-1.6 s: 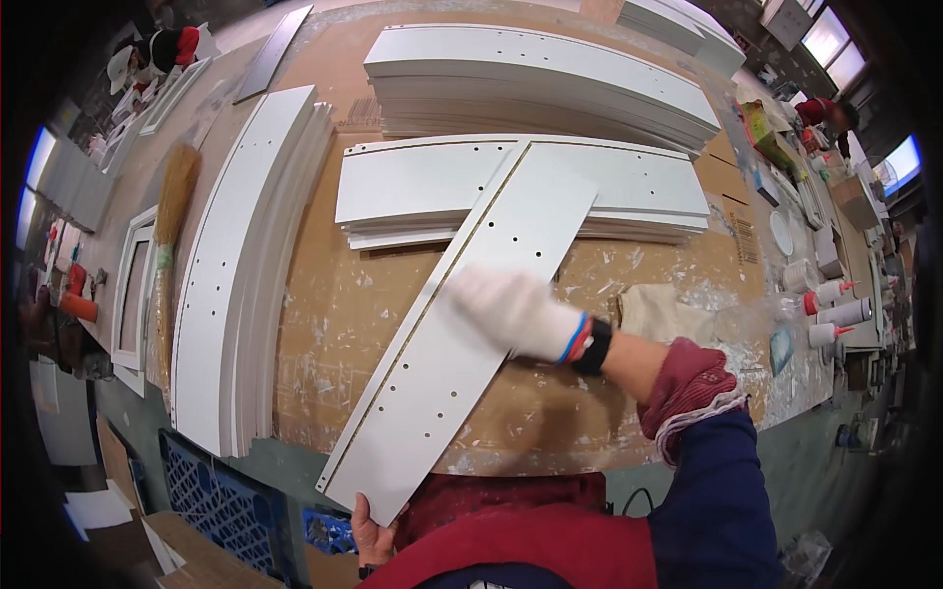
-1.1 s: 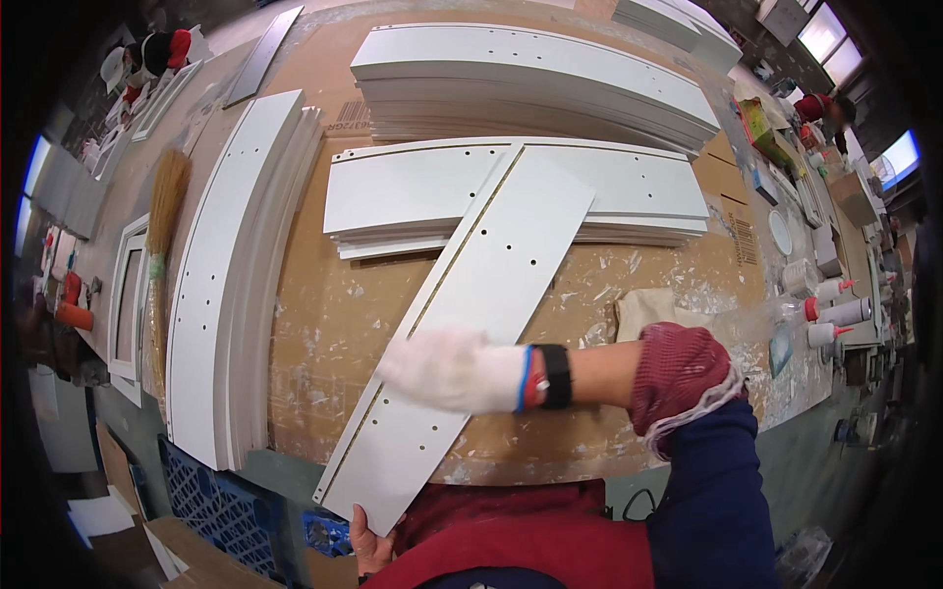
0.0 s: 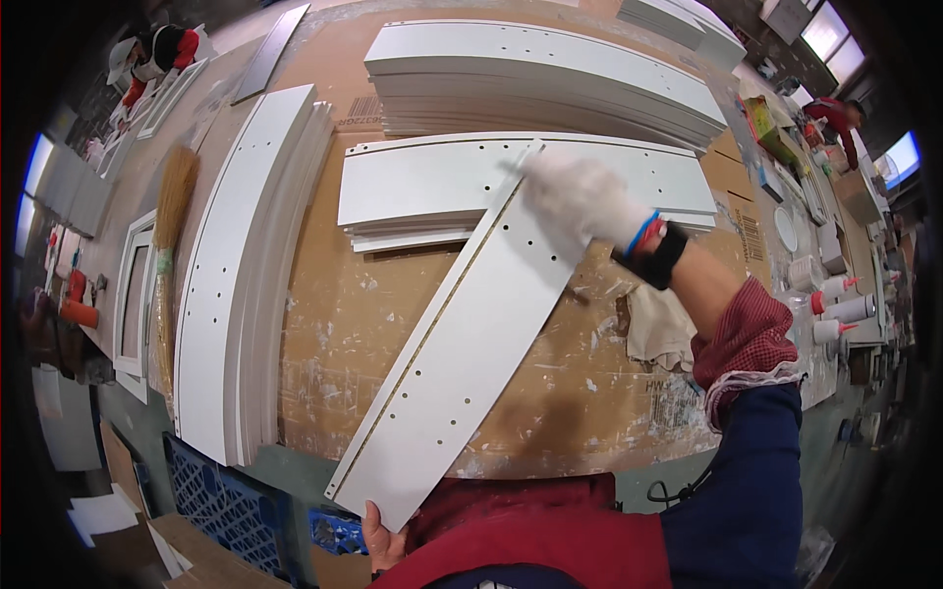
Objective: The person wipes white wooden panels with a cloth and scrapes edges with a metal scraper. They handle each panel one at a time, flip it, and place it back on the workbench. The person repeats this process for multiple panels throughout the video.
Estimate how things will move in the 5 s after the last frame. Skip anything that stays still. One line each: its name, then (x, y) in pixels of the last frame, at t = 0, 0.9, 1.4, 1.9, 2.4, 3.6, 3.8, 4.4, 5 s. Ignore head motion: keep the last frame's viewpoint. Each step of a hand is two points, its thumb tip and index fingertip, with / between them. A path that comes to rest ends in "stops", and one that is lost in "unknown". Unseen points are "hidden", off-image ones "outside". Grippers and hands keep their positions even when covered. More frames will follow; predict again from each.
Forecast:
long white panel with groove and drilled holes: (466, 324) (461, 315) (459, 323) (467, 344) (501, 326) (483, 340) (487, 335) (490, 327) (503, 326)
flat metal scraper blade: (513, 168) (562, 138) (478, 196) hidden hidden (510, 324) (464, 408) (485, 350) (585, 385)
left hand: (361, 501)/(380, 482) (360, 494)/(378, 477) (368, 496)/(381, 478) (404, 482)/(411, 452) (453, 450)/(449, 419) (365, 448)/(419, 406) (368, 444)/(416, 406) (367, 446)/(413, 405) (420, 441)/(446, 409)
right hand: (539, 188)/(535, 182) (578, 151)/(582, 147) (504, 221)/(495, 210) (443, 342)/(439, 331) (407, 407)/(400, 404) (520, 333)/(517, 327) (485, 406)/(493, 405) (499, 347)/(518, 350) (593, 389)/(594, 378)

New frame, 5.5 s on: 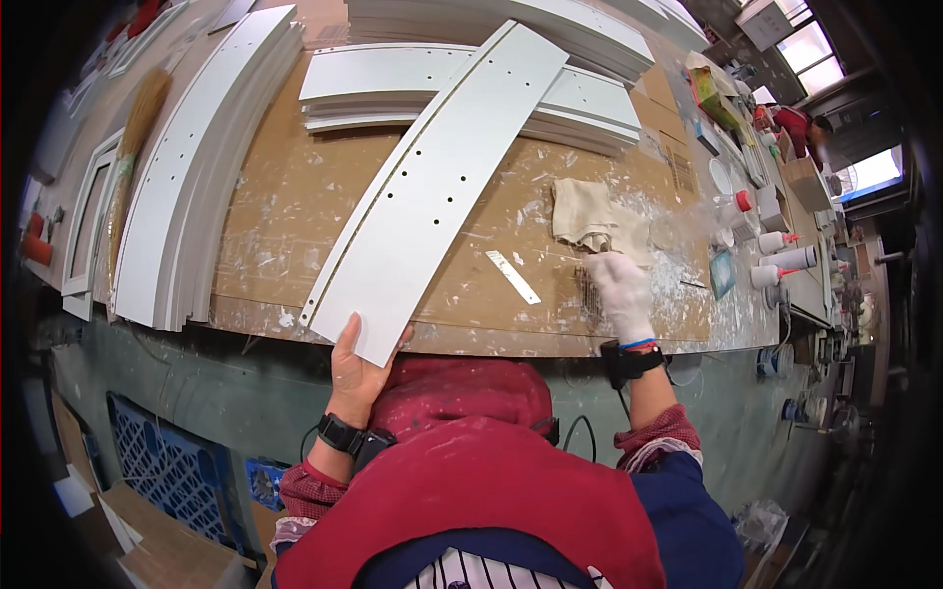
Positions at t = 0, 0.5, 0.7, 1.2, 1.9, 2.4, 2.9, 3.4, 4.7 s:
small blue block: (627, 274) (631, 268) (488, 268) hidden hidden (349, 216) (595, 123) (574, 73) (561, 45)
left hand: (351, 313)/(374, 296) (370, 313)/(385, 293) (377, 308)/(390, 285) (381, 294)/(391, 278) (382, 293)/(391, 280) (365, 307)/(375, 287) (328, 331)/(340, 316) (313, 344)/(328, 335) (315, 342)/(331, 333)
right hand: (597, 263)/(602, 261) (630, 275)/(634, 260) (512, 269)/(498, 246) (289, 311)/(258, 309) (290, 321)/(268, 327) (371, 216)/(346, 186) (605, 119)/(610, 109) (581, 68)/(589, 55) (575, 50)/(579, 43)

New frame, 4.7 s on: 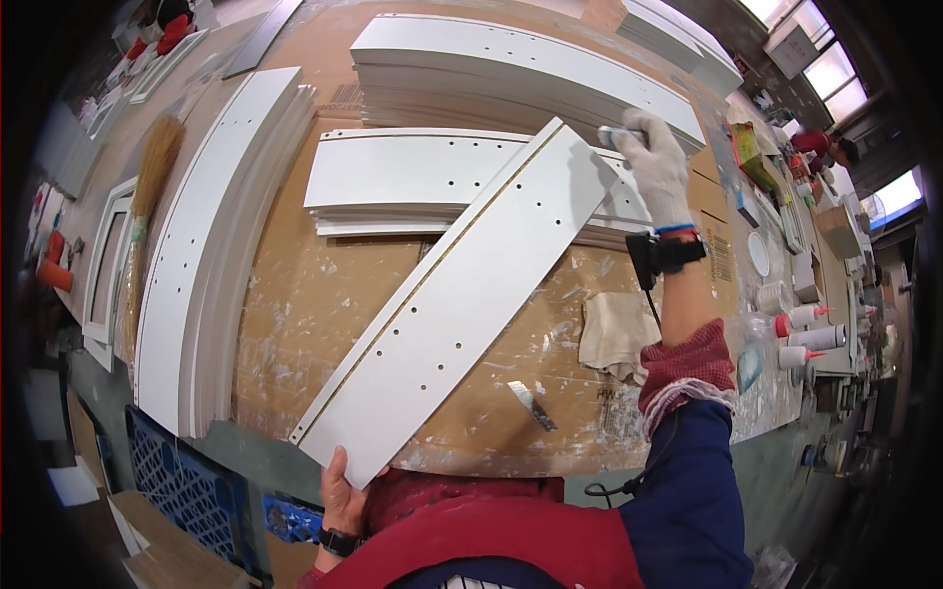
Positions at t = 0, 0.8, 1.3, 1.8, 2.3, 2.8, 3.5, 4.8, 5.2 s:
long white panel with groove and drilled holes: (449, 292) (459, 290) (463, 292) (450, 296) (449, 305) (437, 323) (434, 332) (430, 353) (377, 312)
small blue block: (609, 137) (603, 331) stops
left hand: (337, 444)/(353, 430) (337, 444)/(352, 430) (339, 446)/(354, 433) (338, 443)/(353, 428) (335, 433)/(358, 416) (358, 436)/(362, 409) (343, 438)/(354, 416) (342, 476)/(338, 455) (299, 472)/(297, 444)
right hand: (623, 141)/(628, 128) (459, 418)/(410, 355) (596, 159)/(623, 126) (480, 316)/(468, 244) (395, 380)/(388, 312) (333, 472)/(310, 423) (344, 521)/(321, 508) (406, 437)/(405, 459) (525, 409)/(517, 406)

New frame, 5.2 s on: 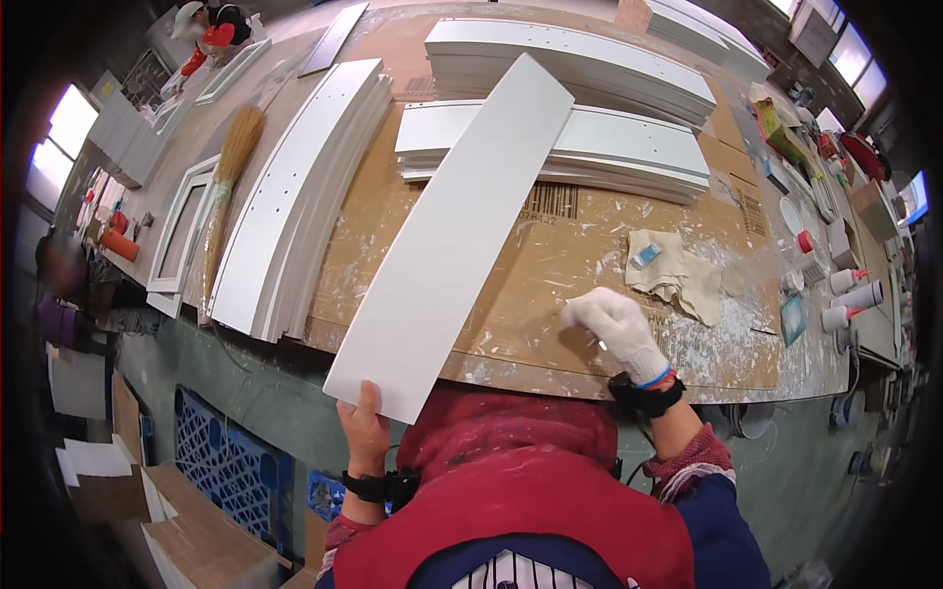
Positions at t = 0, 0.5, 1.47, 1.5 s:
long white panel with groove and drilled holes: (452, 233) (462, 241) (475, 249) (474, 250)
flat metal scraper blade: (598, 340) (598, 340) (579, 323) (578, 323)
left hand: (363, 380)/(364, 358) (377, 382)/(393, 362) (416, 377)/(429, 362) (416, 377)/(430, 361)
right hand: (582, 307)/(574, 313) (668, 262)/(683, 239) (586, 337)/(591, 328) (586, 337)/(591, 328)

